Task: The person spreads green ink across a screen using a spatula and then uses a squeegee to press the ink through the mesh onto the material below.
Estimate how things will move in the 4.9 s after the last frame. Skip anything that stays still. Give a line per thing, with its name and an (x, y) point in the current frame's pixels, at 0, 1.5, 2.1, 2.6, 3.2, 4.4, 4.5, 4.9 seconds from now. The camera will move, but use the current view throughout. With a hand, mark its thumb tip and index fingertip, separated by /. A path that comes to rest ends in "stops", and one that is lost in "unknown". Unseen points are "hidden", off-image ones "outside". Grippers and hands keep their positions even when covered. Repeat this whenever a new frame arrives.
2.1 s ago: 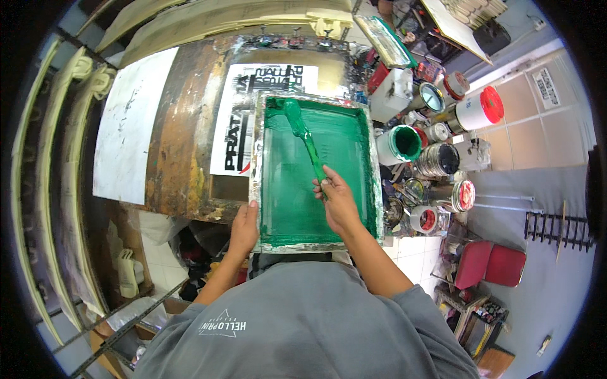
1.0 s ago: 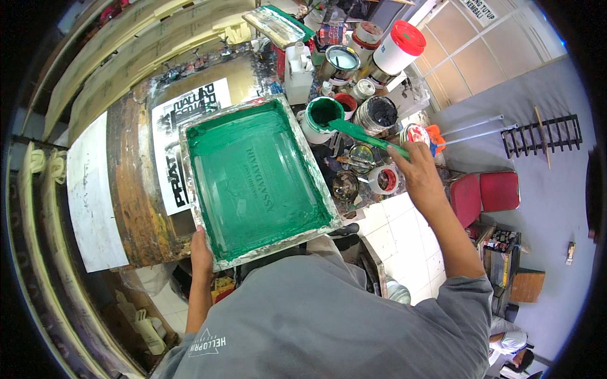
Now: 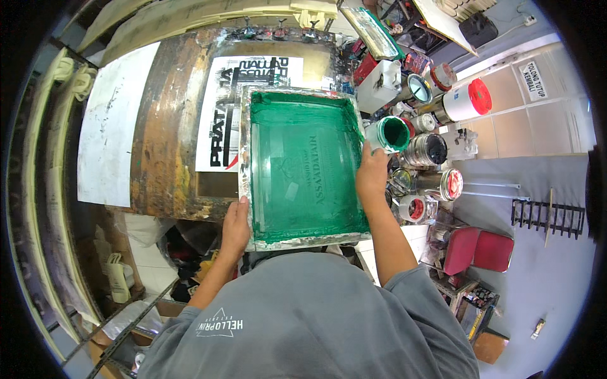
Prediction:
green ink spatula: (359, 131) (265, 135) (262, 129) (264, 126) (267, 126) (420, 157) (416, 150) (412, 159)
left hand: (243, 199)/(250, 208) (246, 197)/(248, 206) (244, 196)/(246, 207) (244, 196)/(245, 204) (242, 198)/(244, 202) (233, 194)/(241, 201) stops
right hand: (367, 162)/(369, 143) (266, 154)/(271, 140) (259, 147)/(263, 138) (264, 148)/(267, 136) (270, 150)/(271, 138) (434, 187)/(433, 172) (433, 180)/(433, 165) (431, 193)/(428, 170)

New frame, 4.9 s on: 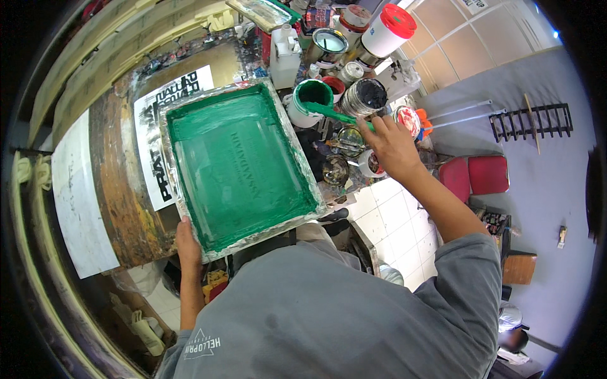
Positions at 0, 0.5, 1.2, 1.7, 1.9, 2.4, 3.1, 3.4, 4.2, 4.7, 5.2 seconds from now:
green ink spatula: (340, 116) (356, 114) (339, 118) (368, 133) (319, 119) (240, 125) (190, 150) (191, 147) (253, 116) (341, 105) (347, 117)
right hand: (377, 142)/(361, 119) (408, 131)/(387, 115) (361, 150)/(356, 139) (403, 153)/(391, 144) (349, 157)/(343, 141) (240, 147)/(243, 135) (194, 167)/(197, 156) (196, 165)/(197, 153) (273, 168)/(273, 149) (382, 134)/(373, 116) (388, 144)/(372, 126)

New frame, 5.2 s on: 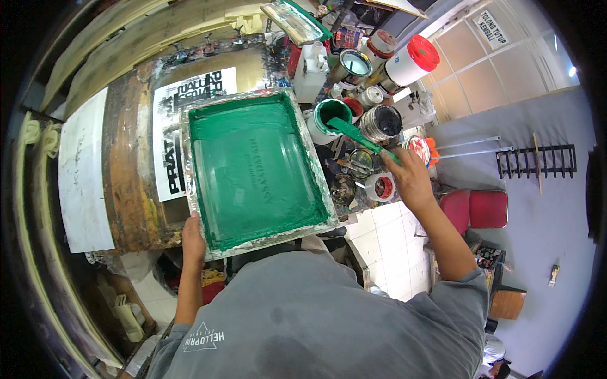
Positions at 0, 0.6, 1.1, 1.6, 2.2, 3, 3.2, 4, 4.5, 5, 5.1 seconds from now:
green ink spatula: (363, 140) (390, 133) (354, 136) (369, 147) (381, 136) (356, 133) (359, 138) (369, 146) (300, 126) (305, 147) (300, 146)
right hand: (398, 172)/(386, 152) (423, 157)/(413, 138) (373, 161)/(368, 153) (401, 169)/(393, 166) (417, 162)/(414, 152) (380, 172)/(373, 154) (391, 175)/(382, 157) (397, 182)/(395, 166) (309, 154)/(309, 143) (312, 176)/(313, 166) (306, 176)/(309, 168)

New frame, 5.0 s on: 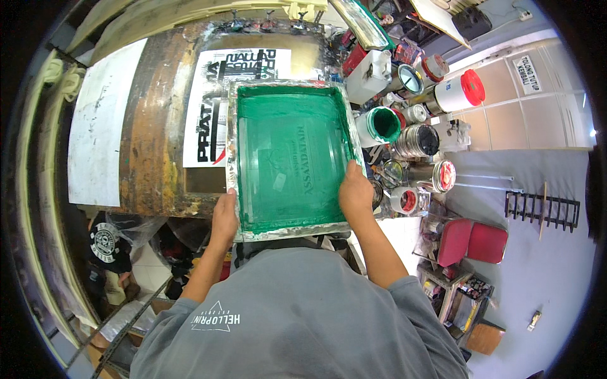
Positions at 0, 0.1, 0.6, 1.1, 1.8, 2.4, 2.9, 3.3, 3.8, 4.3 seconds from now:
green ink spatula: (349, 147) (344, 144) (302, 126) (248, 132) (274, 127) (251, 126) (252, 120) (365, 132) (401, 144) (424, 165)
right hand: (349, 176)/(352, 166) (343, 174)/(347, 167) (304, 155)/(309, 148) (254, 152)/(258, 146) (273, 142)/(277, 138) (251, 134)/(253, 130) (255, 140)/(257, 136) (371, 170)/(372, 159) (416, 183)/(414, 164) (450, 195)/(445, 177)

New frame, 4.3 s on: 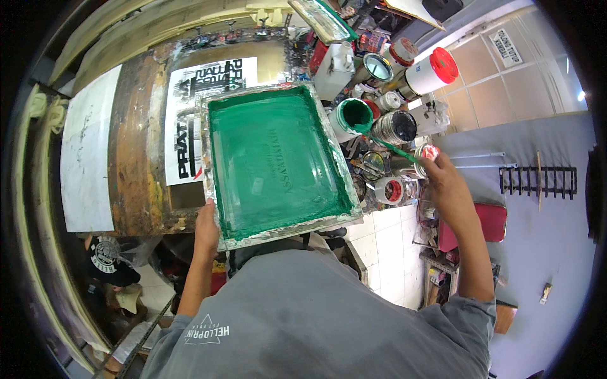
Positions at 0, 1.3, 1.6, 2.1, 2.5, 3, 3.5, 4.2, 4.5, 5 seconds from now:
green ink spatula: (396, 151) (215, 128) (214, 130) (221, 132) (295, 131) (393, 133) (395, 145) (423, 179) (368, 186) (356, 173)
left hand: (208, 201)/(220, 202) (212, 200)/(223, 209) (212, 199)/(223, 209) (211, 200)/(221, 208) (208, 200)/(220, 203) (204, 199)/(216, 199) (205, 199)/(217, 197) (205, 197)/(216, 196) (204, 197)/(214, 195) (202, 193)/(210, 193)
right hand: (429, 178)/(420, 160) (228, 146)/(233, 137) (225, 146)/(230, 137) (231, 148)/(233, 144) (317, 162)/(314, 155) (406, 161)/(402, 147) (407, 174)/(401, 156) (441, 192)/(438, 178) (375, 206)/(373, 197) (358, 186)/(356, 175)

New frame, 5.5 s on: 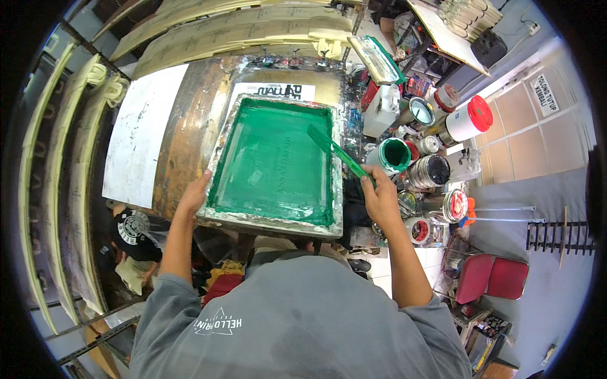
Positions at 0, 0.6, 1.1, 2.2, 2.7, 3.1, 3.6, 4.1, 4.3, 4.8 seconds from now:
green-inked screen printing frame: (277, 161) (256, 151) (257, 146) (244, 138) (239, 127) (254, 113) (251, 112) (246, 115) (249, 113) (243, 108)
green ink spatula: (340, 153) (286, 94) (253, 47) stops
left hand: (210, 171)/(213, 175) (195, 156)/(199, 162) (200, 146)/(203, 156) (184, 157)/(191, 164) (180, 150)/(190, 160) (193, 132)/(200, 142) (199, 126)/(206, 141) (192, 135)/(199, 144) (191, 133)/(199, 143) (190, 130)/(198, 140)
right hand: (368, 178)/(366, 170) (323, 107)/(328, 109) (345, 85)/(351, 86) (323, 134)/(319, 139) (309, 125)/(311, 132) (319, 120)/(315, 124) (321, 115)/(318, 118) (311, 120)/(306, 125) (308, 124)/(308, 126) (302, 113)/(297, 119)

